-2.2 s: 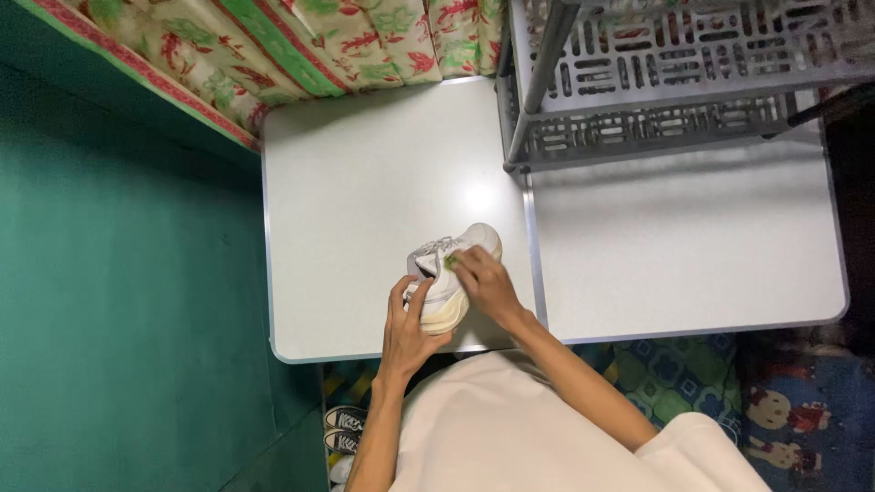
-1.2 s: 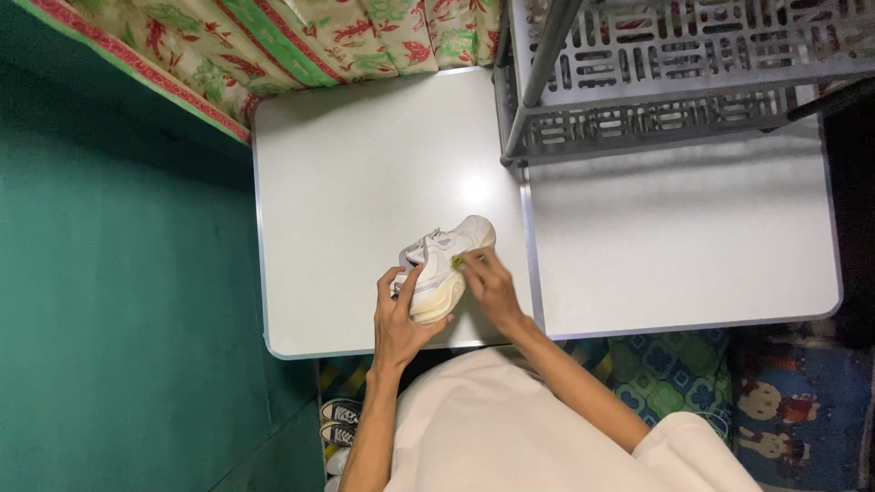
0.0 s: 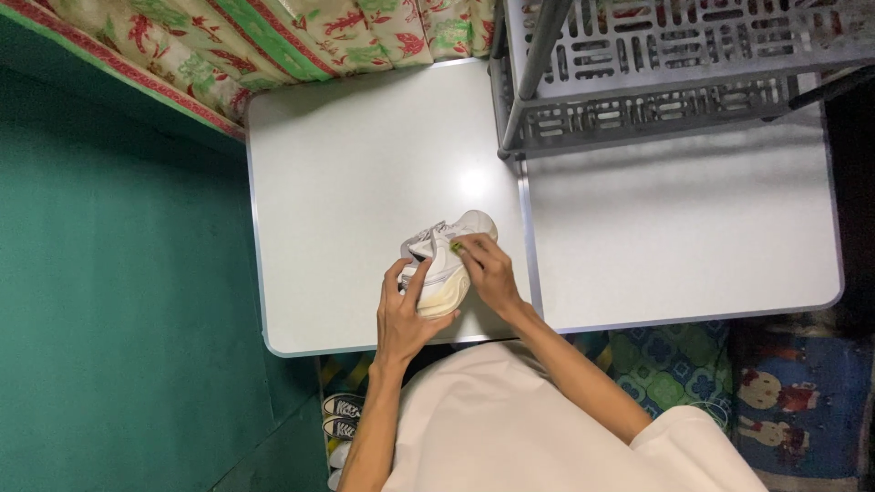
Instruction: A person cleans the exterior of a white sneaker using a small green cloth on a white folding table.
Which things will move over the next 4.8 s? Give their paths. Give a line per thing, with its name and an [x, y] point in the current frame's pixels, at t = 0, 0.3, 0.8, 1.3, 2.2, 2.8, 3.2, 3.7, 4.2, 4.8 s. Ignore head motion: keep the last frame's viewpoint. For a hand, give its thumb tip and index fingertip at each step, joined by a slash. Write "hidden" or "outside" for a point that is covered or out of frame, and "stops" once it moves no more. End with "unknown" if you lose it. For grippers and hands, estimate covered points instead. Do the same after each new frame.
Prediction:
small green cloth: [457, 246] [447, 260] [442, 275] [450, 244] [458, 250] [454, 248] [429, 260] [442, 235] [434, 255] [434, 258]
left hand: [455, 316]/[429, 260] [454, 309]/[415, 259] [449, 307]/[419, 254] [455, 308]/[423, 256] [457, 308]/[417, 252] [447, 317]/[419, 263] [445, 316]/[418, 266] [446, 319]/[424, 267] [444, 320]/[425, 269] [443, 316]/[406, 257]
right hand: [461, 253]/[455, 239] [450, 267]/[445, 253] [449, 284]/[440, 267] [455, 251]/[449, 237] [463, 261]/[459, 242] [458, 253]/[452, 241] [436, 268]/[429, 251] [446, 240]/[443, 227] [441, 262]/[433, 248] [441, 268]/[431, 252]

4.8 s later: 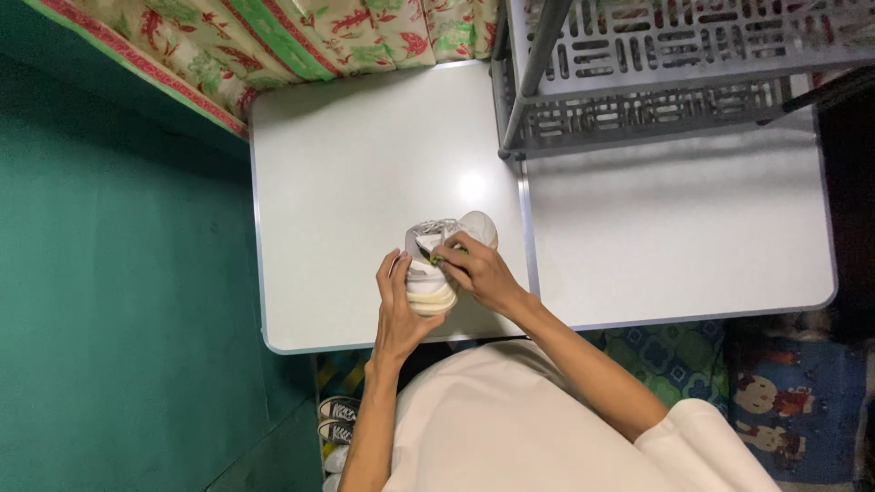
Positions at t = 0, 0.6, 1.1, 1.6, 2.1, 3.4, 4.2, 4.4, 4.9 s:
small green cloth: [436, 257] [435, 250] [448, 252] [464, 254] [463, 252] [462, 250] [448, 244] [454, 249] [448, 245]
left hand: [445, 315]/[409, 256] [454, 316]/[430, 256] [456, 313]/[429, 254] [455, 316]/[431, 259] [454, 313]/[429, 256] [457, 312]/[434, 256] stops
right hand: [443, 266]/[434, 250] [442, 256]/[436, 243] [453, 258]/[446, 242] [467, 262]/[459, 245] [467, 262]/[457, 250] [465, 256]/[459, 242] [456, 251]/[449, 241] stops

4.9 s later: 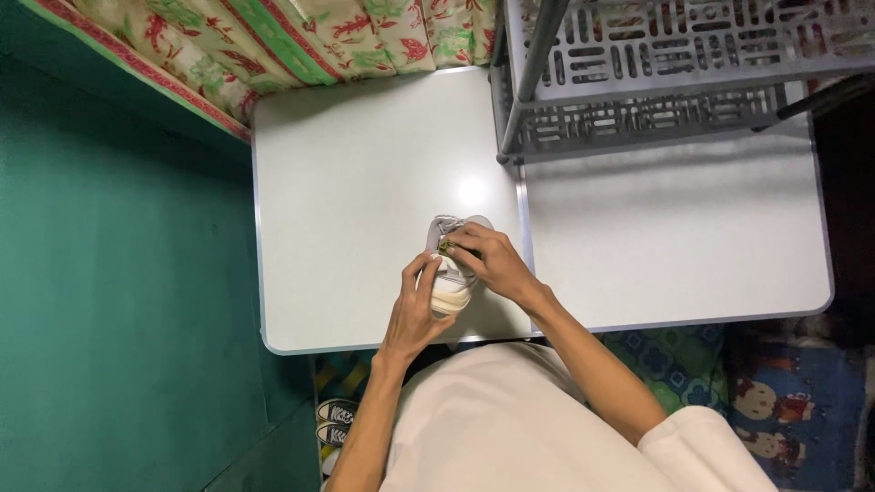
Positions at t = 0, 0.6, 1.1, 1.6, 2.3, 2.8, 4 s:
small green cloth: [446, 246] [472, 249] [463, 253] [478, 228] [464, 262] [481, 250] [478, 263]
left hand: [452, 315]/[439, 258] [457, 315]/[434, 260] [458, 314]/[433, 257] [463, 312]/[434, 253] [476, 296]/[431, 248] stops
right hand: [452, 252]/[445, 241] [480, 257]/[473, 243] [468, 263]/[460, 249] [485, 237]/[479, 225] [468, 274]/[460, 259] [487, 255]/[481, 244] [481, 270]/[475, 257]

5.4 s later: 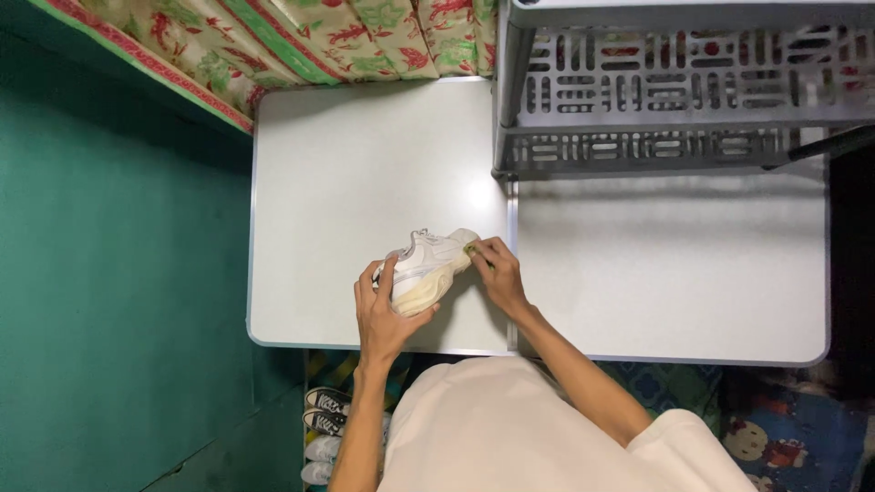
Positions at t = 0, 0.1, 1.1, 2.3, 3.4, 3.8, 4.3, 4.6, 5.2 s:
white sneaker: [422, 271] [421, 270] [433, 268] [446, 240] [443, 234] [456, 231] [461, 234] [466, 238] [459, 235]
small green cloth: [472, 250] [476, 239] [486, 239] [466, 245] [447, 251] [480, 238] [472, 242] [463, 249] [463, 253]
left hand: [436, 309]/[396, 256] [437, 310]/[397, 256] [446, 307]/[408, 255] [454, 267]/[422, 213] [454, 269]/[441, 206] [466, 268]/[454, 205] [470, 272]/[461, 206] [473, 279]/[471, 214] [466, 277]/[463, 209]
right hand: [474, 255]/[471, 242] [479, 242]/[477, 233] [488, 240]/[484, 234] [473, 250]/[471, 236] [454, 261]/[452, 243] [485, 245]/[483, 230] [476, 251]/[475, 232] [470, 259]/[467, 239] [469, 261]/[465, 246]

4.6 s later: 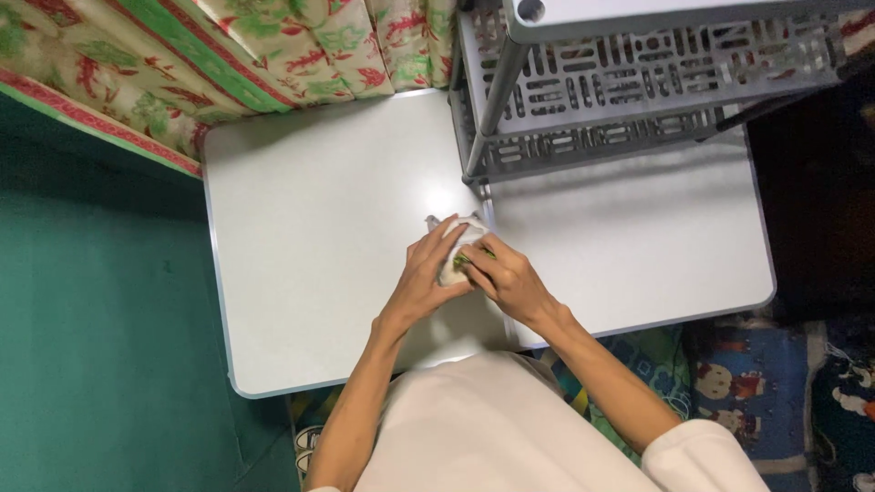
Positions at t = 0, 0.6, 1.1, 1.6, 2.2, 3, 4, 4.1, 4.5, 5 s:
small green cloth: [462, 261] [463, 265] [457, 266] [450, 263] [450, 239] [443, 225] [449, 225] [448, 226] [455, 234] [454, 238]
left hand: [473, 288]/[460, 225] [466, 288]/[451, 222] [452, 281]/[436, 217] [458, 285]/[443, 222] [455, 294]/[440, 222] [455, 301]/[433, 226] [453, 301]/[437, 228] [453, 304]/[437, 230] [454, 306]/[435, 233] [460, 297]/[433, 227]
right hand: [470, 269]/[465, 251] [470, 272]/[464, 258] [464, 277]/[456, 260] [458, 271]/[449, 254] [458, 246]/[453, 228] [450, 231]/[443, 216] [457, 231]/[451, 216] [455, 233]/[448, 217] [462, 245]/[454, 227] [463, 247]/[455, 230]

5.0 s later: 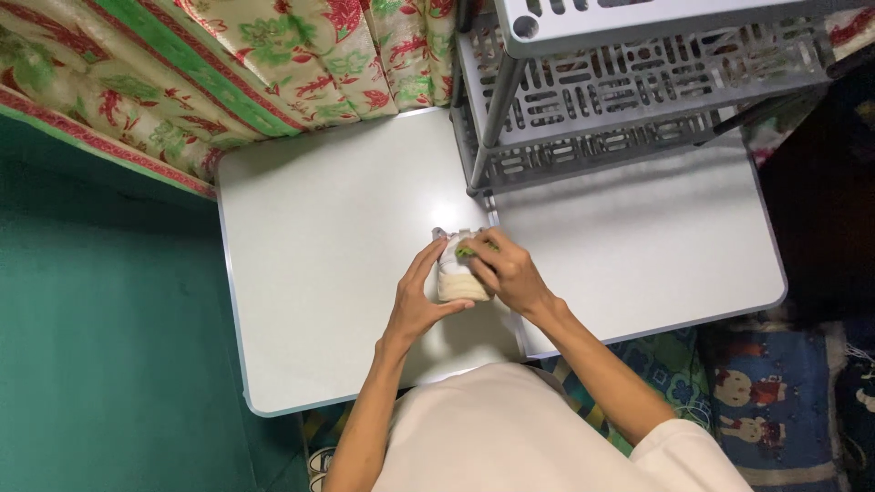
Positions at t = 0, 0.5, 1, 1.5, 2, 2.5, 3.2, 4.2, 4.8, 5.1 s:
white sneaker: [462, 265] [468, 265] [469, 261] [470, 261] [473, 260] [470, 260] [463, 256] [430, 274] stops
small green cloth: [465, 250] [469, 244] [471, 245] [474, 245] [468, 239] [460, 234] [474, 252] [450, 267] [438, 280] [433, 286]
left hand: [472, 307]/[443, 240] [470, 308]/[454, 239] [487, 303]/[458, 242] [491, 302]/[461, 243] [490, 300]/[460, 239] [487, 300]/[458, 245] [468, 300]/[441, 238] [442, 309]/[415, 261] [436, 307]/[417, 271] [437, 305]/[418, 270]
right hand: [474, 259]/[465, 242] [475, 250]/[469, 230] [486, 257]/[474, 236] [489, 258]/[479, 235] [482, 248]/[472, 229] [473, 245]/[465, 226] [480, 262]/[471, 245] [453, 276]/[449, 262] [445, 290]/[442, 273] [439, 296]/[435, 279]

